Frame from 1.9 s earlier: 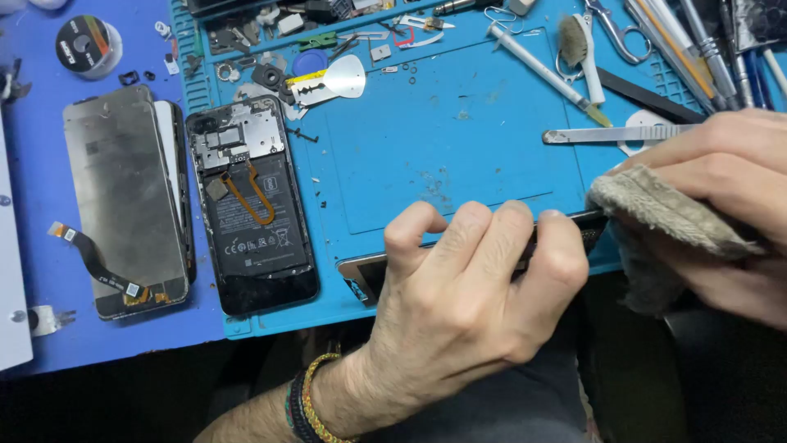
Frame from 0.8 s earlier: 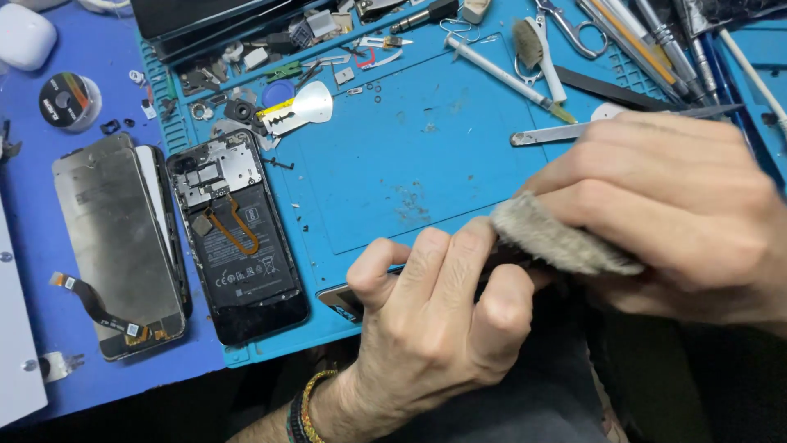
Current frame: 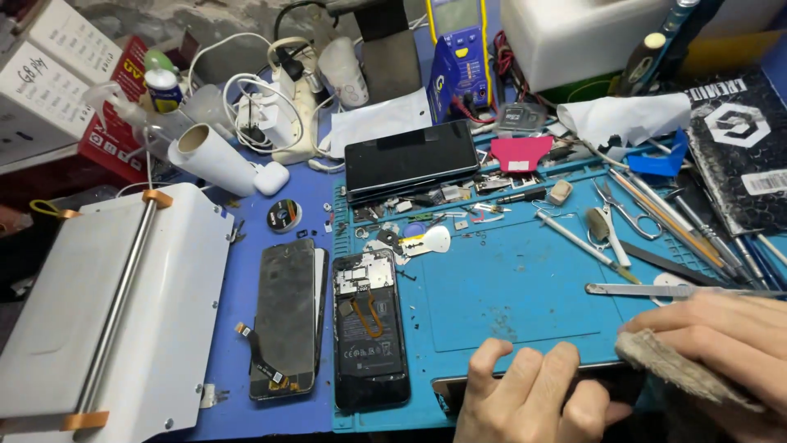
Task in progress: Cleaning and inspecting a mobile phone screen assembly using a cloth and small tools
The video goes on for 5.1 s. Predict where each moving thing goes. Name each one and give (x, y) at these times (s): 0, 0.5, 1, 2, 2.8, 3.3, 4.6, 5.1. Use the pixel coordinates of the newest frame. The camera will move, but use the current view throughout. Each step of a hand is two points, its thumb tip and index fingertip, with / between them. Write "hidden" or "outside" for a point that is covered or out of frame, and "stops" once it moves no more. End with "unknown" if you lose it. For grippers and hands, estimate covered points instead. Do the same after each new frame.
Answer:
black phone screen assembly with white labels: (541, 385) (574, 296) (478, 280) (485, 287) (464, 302) (495, 327) (473, 322) (516, 385)
frayed gray cleaning cloth: (679, 372) (709, 349) (593, 371) (613, 353) (590, 366) (603, 328) (592, 356) (628, 329)
left hand: (627, 398)/(586, 398) (448, 438)/(459, 414) (490, 261)/(453, 224) (512, 277)/(470, 240) (488, 282)/(451, 242) (528, 315)/(489, 275) (500, 313)/(463, 276) (551, 385)/(515, 320)
right hand: (676, 388)/(628, 351) (682, 291)/(669, 276) (584, 341)/(575, 320) (584, 304)/(586, 297) (558, 331)/(565, 323) (565, 304)/(568, 288) (547, 319)/(543, 317) (589, 290)/(595, 296)

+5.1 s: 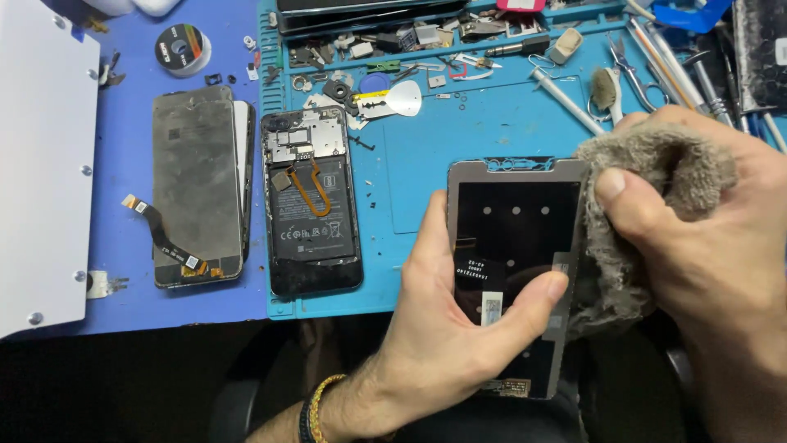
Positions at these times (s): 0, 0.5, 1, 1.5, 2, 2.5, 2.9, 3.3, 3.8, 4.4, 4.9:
black phone screen assembly with white labels: (510, 277) (502, 304) (515, 303) (513, 310) (510, 315) (447, 144) (374, 172) (375, 202) (397, 203) (386, 262) (378, 282)
frayed gray cleaning cloth: (639, 215) (682, 269) (679, 261) (660, 247) (618, 246) (589, 246) (547, 252) (551, 250) (566, 229) (565, 231) (542, 230)
left hand: (559, 276)/(517, 201) (531, 315)/(529, 239) (540, 318)/(537, 246) (532, 334)/(532, 273) (532, 338)/(532, 265) (521, 331)/(496, 112) (314, 187)/(382, 93) (336, 217)/(400, 117) (369, 217)/(420, 123) (404, 278)/(426, 181) (405, 287)/(424, 189)
right hand: (604, 169)/(606, 177) (618, 246)/(663, 269) (621, 242)/(637, 255) (602, 263)/(643, 280) (570, 247)/(558, 229) (577, 181)/(547, 166) (530, 203)/(525, 193) (508, 222)/(521, 241) (533, 192)/(537, 193) (529, 194)/(525, 206) (506, 202)/(501, 208)

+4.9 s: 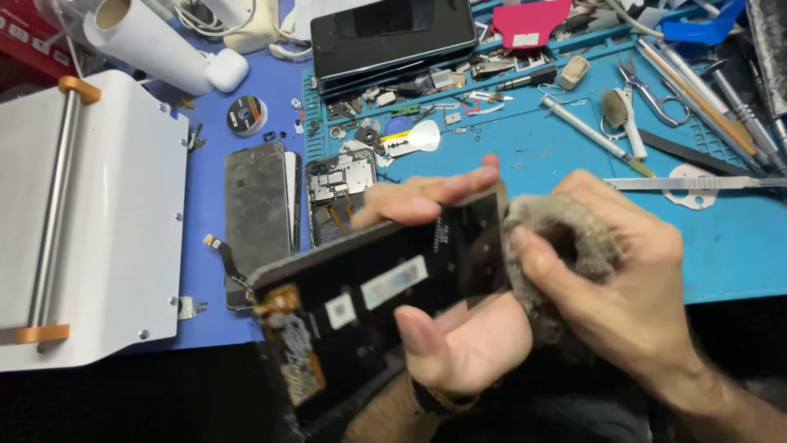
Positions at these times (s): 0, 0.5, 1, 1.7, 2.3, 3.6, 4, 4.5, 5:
black phone screen assembly with white labels: (387, 302) (399, 307) (393, 308) (371, 211) (399, 198) (396, 204) (391, 203) (381, 240) (385, 254)
frayed gray cleaning cloth: (556, 252) (543, 260) (542, 261) (568, 283) (560, 242) (553, 239) (550, 256) (615, 247) (596, 271)
left hand: (407, 305)/(424, 224) (412, 311)/(431, 228) (397, 319)/(424, 219) (316, 211)/(376, 155) (369, 181)/(431, 151) (369, 202)/(438, 155) (378, 209)/(441, 159) (344, 247)/(394, 177) (374, 269)/(436, 197)
right hand: (519, 228)/(515, 233) (507, 233)/(503, 236) (501, 246)/(520, 261) (533, 257)/(539, 247) (574, 285)/(531, 251) (585, 326)/(529, 272) (593, 311)/(530, 256) (584, 224)/(585, 215) (552, 234)/(568, 244)

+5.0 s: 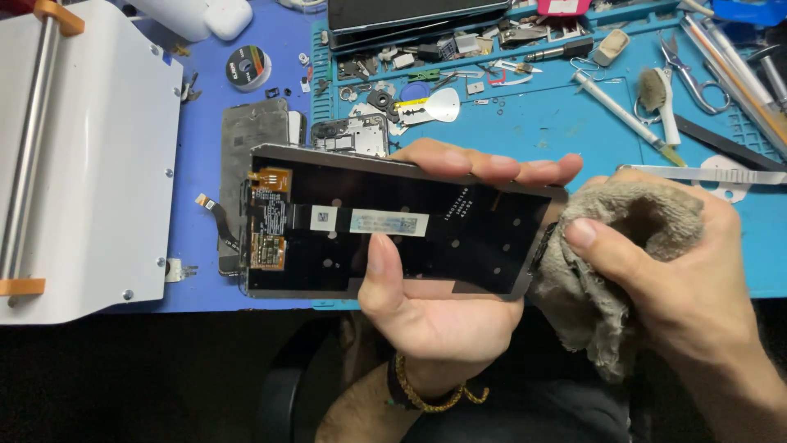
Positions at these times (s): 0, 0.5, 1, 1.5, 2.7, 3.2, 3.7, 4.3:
black phone screen assembly with white labels: (400, 225) (422, 239) (422, 248) (436, 263) (402, 196) (410, 181) (420, 178) (427, 171)
frayed gray cleaning cloth: (612, 261) (632, 239) (628, 244) (607, 258) (584, 253) (591, 251) (591, 242) (591, 250)
left hand: (387, 241)/(461, 167) (391, 249)/(474, 180) (423, 264)/(514, 198) (455, 270)/(518, 198) (384, 201)/(438, 130) (390, 180)/(450, 120) (403, 173)/(480, 133) (405, 153)/(485, 127)
right hand: (569, 219)/(585, 232) (612, 188)/(619, 190) (607, 190)/(601, 199) (585, 202)/(592, 209) (552, 206)/(557, 188) (566, 191)/(574, 188) (576, 186)/(575, 188) (576, 199)/(590, 221)

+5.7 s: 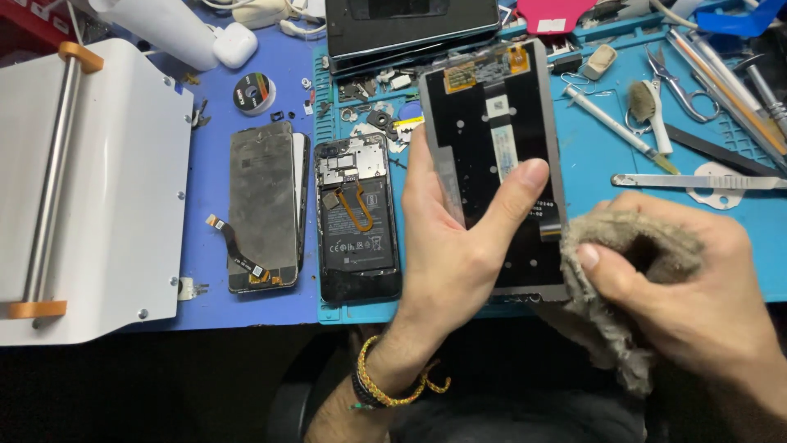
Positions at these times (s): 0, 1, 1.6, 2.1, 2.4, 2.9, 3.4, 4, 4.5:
black phone screen assembly with white labels: (496, 172) (495, 227) (496, 223) (493, 209) (472, 199) (494, 211) (436, 190) (476, 200) (451, 156)
frayed gray cleaning cloth: (617, 281) (605, 239) (605, 239) (600, 233) (595, 239) (602, 232) (580, 286) (587, 241) (633, 277)
left hand: (537, 165)/(492, 115) (543, 217)/(491, 163) (537, 215)/(482, 176) (528, 195)/(475, 144) (506, 181)/(453, 133) (528, 203)/(468, 147) (465, 172)/(390, 108) (506, 192)/(431, 130) (477, 143)/(413, 81)
right hand: (579, 248)/(574, 250) (566, 188)/(560, 195) (560, 191)/(544, 192) (551, 197)/(542, 195) (545, 209)/(537, 215) (554, 202)/(545, 206) (538, 269)/(567, 291) (541, 211)/(539, 224) (593, 244)/(610, 273)

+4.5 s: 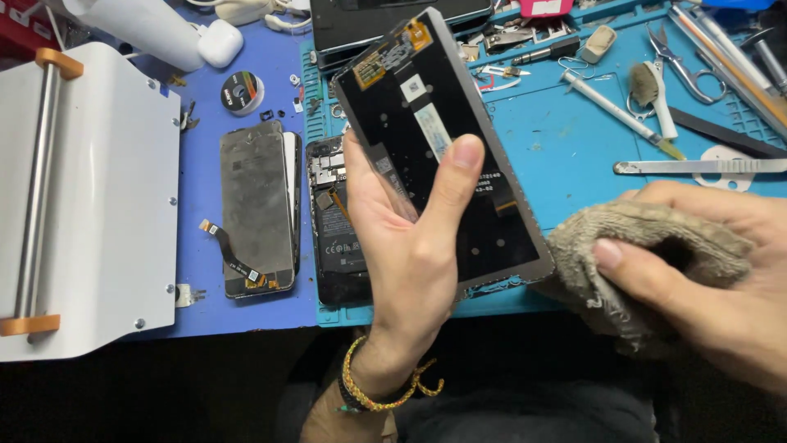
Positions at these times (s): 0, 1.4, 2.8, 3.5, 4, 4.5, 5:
black phone screen assembly with white labels: (443, 154) (510, 236) (529, 234) (539, 241) (543, 248) (543, 247) (527, 238)
frayed gray cleaning cloth: (639, 271) (645, 223) (655, 204) (673, 202) (672, 197) (672, 191) (645, 204)
left hand: (469, 140)/(400, 75) (560, 244)/(489, 187) (578, 240)/(519, 182) (585, 244)/(532, 190) (589, 253)/(540, 196) (589, 253)/(536, 198) (573, 241)/(517, 174)
right hand: (596, 238)/(615, 268) (598, 187)/(598, 211) (618, 146)/(629, 152) (642, 135)/(638, 123) (637, 135)/(629, 141) (641, 129)/(620, 131) (613, 155)/(606, 162)

